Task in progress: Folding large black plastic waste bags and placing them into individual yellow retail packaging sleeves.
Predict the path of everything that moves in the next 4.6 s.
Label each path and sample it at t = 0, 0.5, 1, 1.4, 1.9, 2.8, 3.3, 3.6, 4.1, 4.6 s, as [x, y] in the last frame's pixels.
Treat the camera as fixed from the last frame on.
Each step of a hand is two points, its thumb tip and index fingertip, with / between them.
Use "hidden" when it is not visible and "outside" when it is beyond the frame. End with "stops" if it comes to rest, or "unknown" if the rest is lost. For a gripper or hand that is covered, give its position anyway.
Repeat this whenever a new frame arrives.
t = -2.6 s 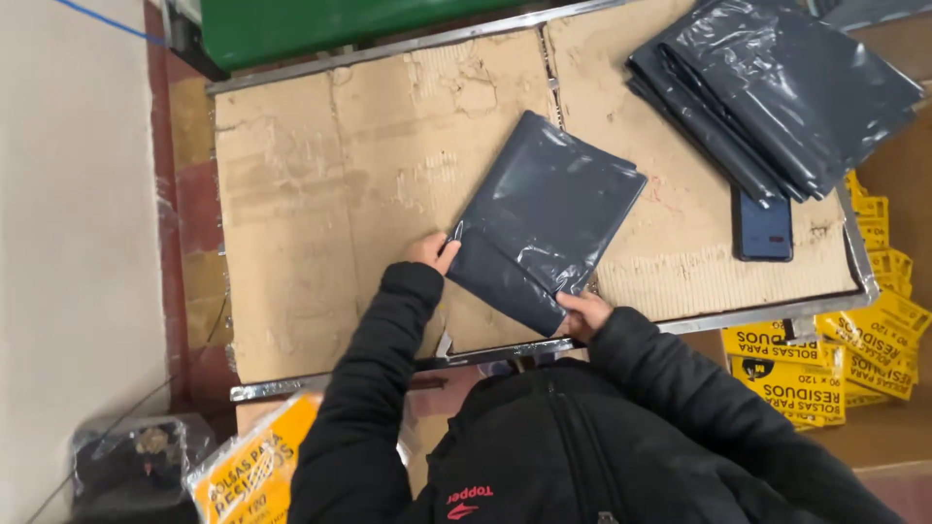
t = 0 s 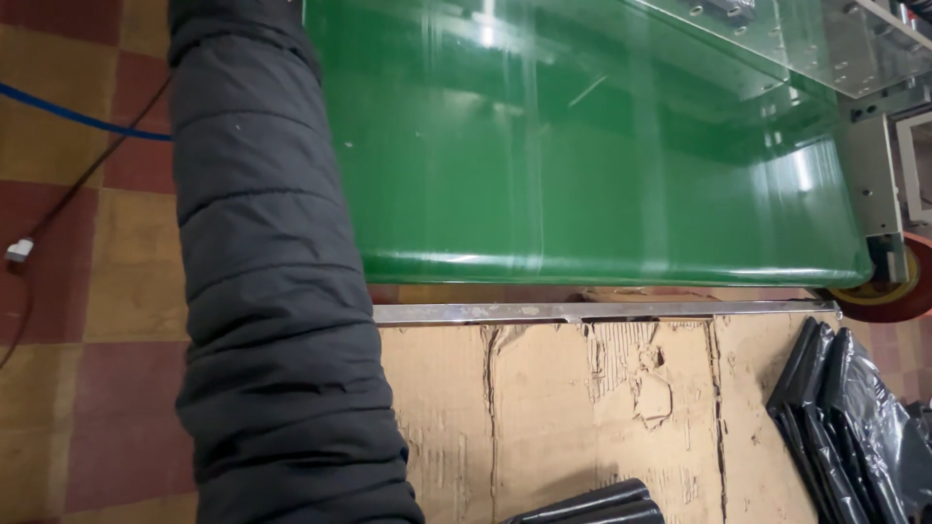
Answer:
folded black waste bags: hidden hidden [509, 468] outside outside outside outside outside outside outside

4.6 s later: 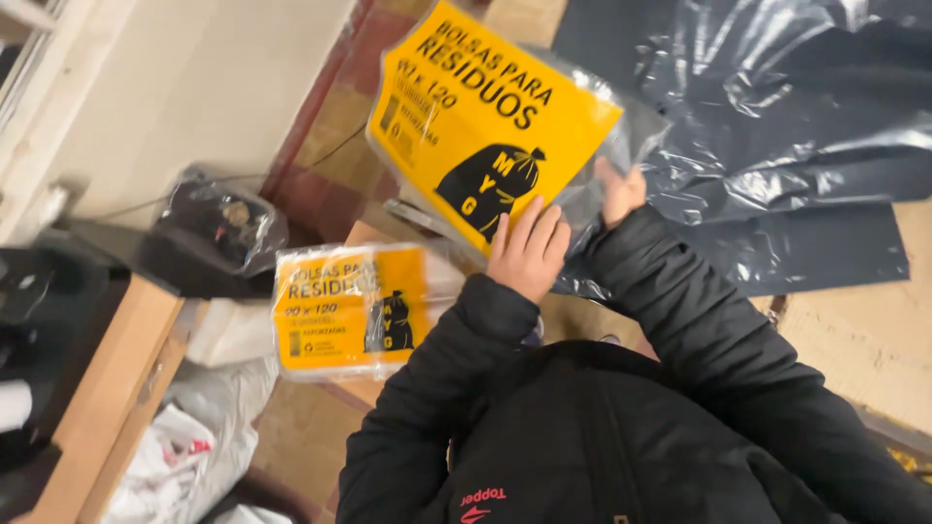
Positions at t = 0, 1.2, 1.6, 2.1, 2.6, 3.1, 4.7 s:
folded black waste bags: [604, 189] [659, 289] [639, 289] [619, 283] [639, 213] [592, 230] [794, 211]
yellow packaging sleeve: [495, 131] [545, 94] [527, 97] [511, 107] [503, 98] [510, 97] [842, 206]
left hand: [560, 250]/[559, 224] [558, 175]/[544, 175] [543, 174]/[538, 168] [510, 199]/[510, 171] [509, 209]/[502, 202] [495, 205]/[491, 202] [681, 120]/[662, 148]
right hand: [602, 162]/[607, 147] [744, 311]/[735, 297] [717, 306]/[708, 285] [696, 293]/[687, 276] [701, 242]/[717, 219] [669, 190]/[661, 186] outside

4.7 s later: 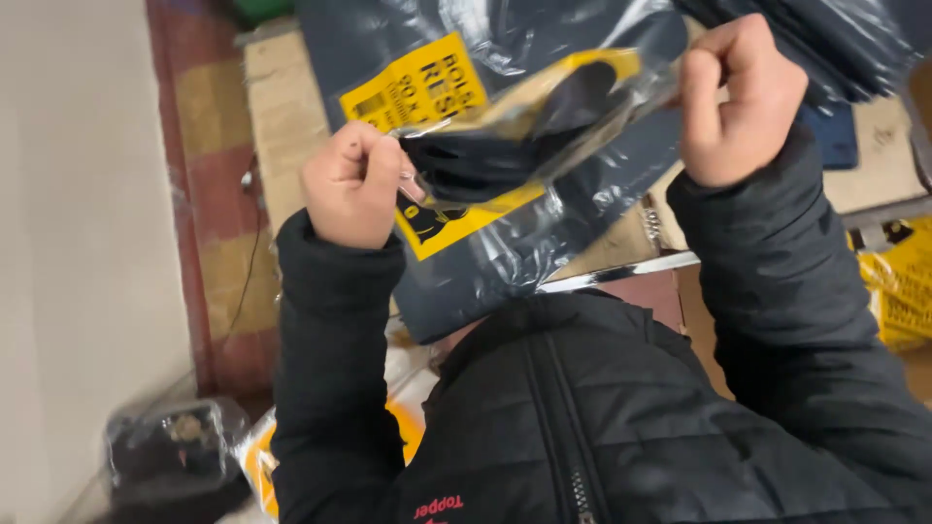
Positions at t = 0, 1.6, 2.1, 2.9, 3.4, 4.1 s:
yellow packaging sleeve: [532, 131] outside hidden hidden hidden hidden
yellow packaging sleeve: [425, 124] hidden [497, 171] [505, 141] [687, 65] [794, 72]
large black waste bags: [510, 51] [510, 51] [510, 51] [510, 51] [478, 150] [484, 190]
right hand: [700, 53]/[701, 79] outside outside [624, 151]/[636, 139] [787, 40]/[807, 7] [763, 192]/[751, 176]

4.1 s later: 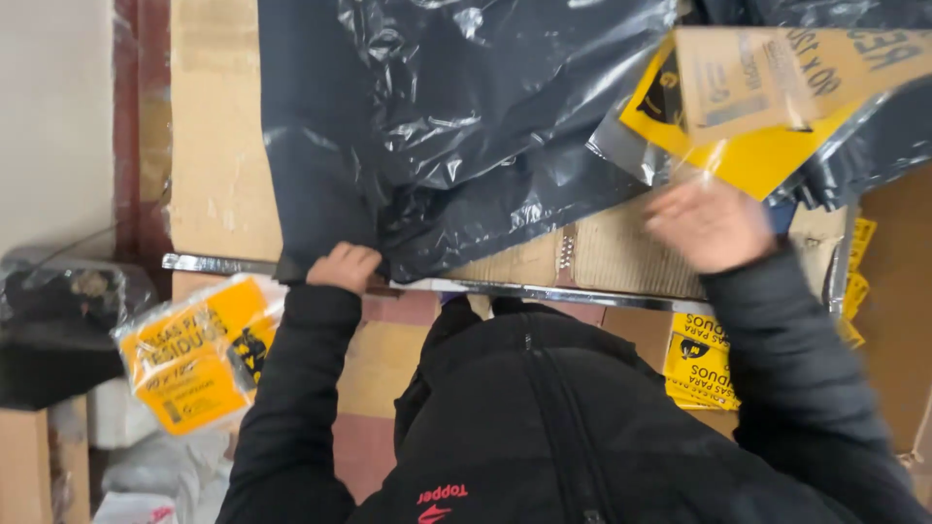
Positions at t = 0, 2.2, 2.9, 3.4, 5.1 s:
yellow packaging sleeve: [757, 105] hidden [811, 168] stops
large black waste bags: [451, 124] [597, 182] [585, 5] [575, 72] [541, 185]
left hand: [373, 273]/[377, 258] [137, 42]/[181, 52] [360, 154]/[335, 152] [352, 195]/[344, 196] [370, 282]/[351, 274]

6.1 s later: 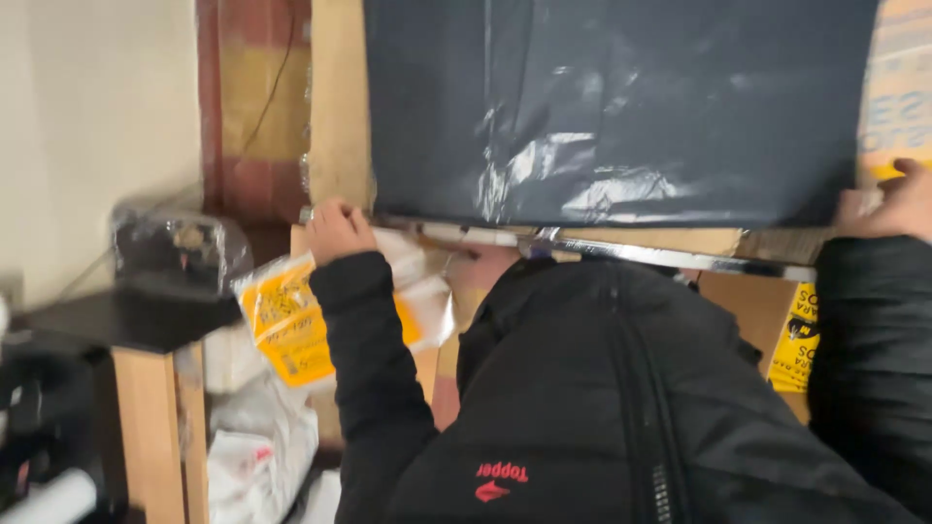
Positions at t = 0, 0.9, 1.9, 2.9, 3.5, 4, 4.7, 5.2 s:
large black waste bags: [612, 109] outside [613, 57] [609, 43] [615, 23] [623, 50] [652, 12] [644, 1]
left hand: [362, 211]/[350, 206] outside outside outside outside outside [388, 49]/[393, 41] [444, 44]/[425, 21]
right hand: [855, 192]/[899, 165] outside [843, 1]/outside outside outside unknown

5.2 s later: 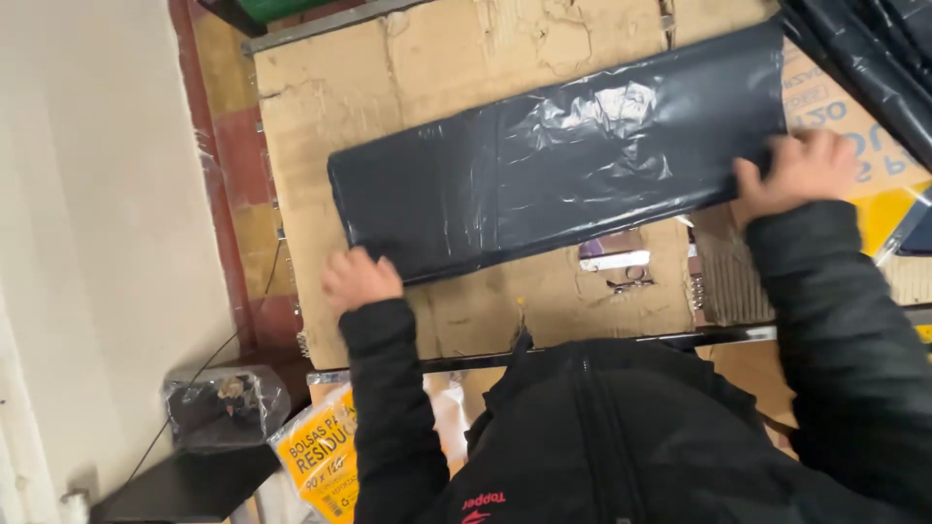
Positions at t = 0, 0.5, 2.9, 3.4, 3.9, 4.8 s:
large black waste bags: [561, 160] [581, 147] hidden hidden hidden [594, 149]
yellow packaging sleeve: [323, 451] [323, 451] [323, 451] [358, 424] [363, 404] [443, 221]
left hand: [395, 243]/[372, 233] [450, 197]/[405, 159] [502, 351]/[485, 354] [419, 384]/[405, 393] [376, 409]/[372, 408] [549, 263]/[523, 231]
right hand: [741, 162]/[764, 141] [624, 125]/[653, 69] unknown

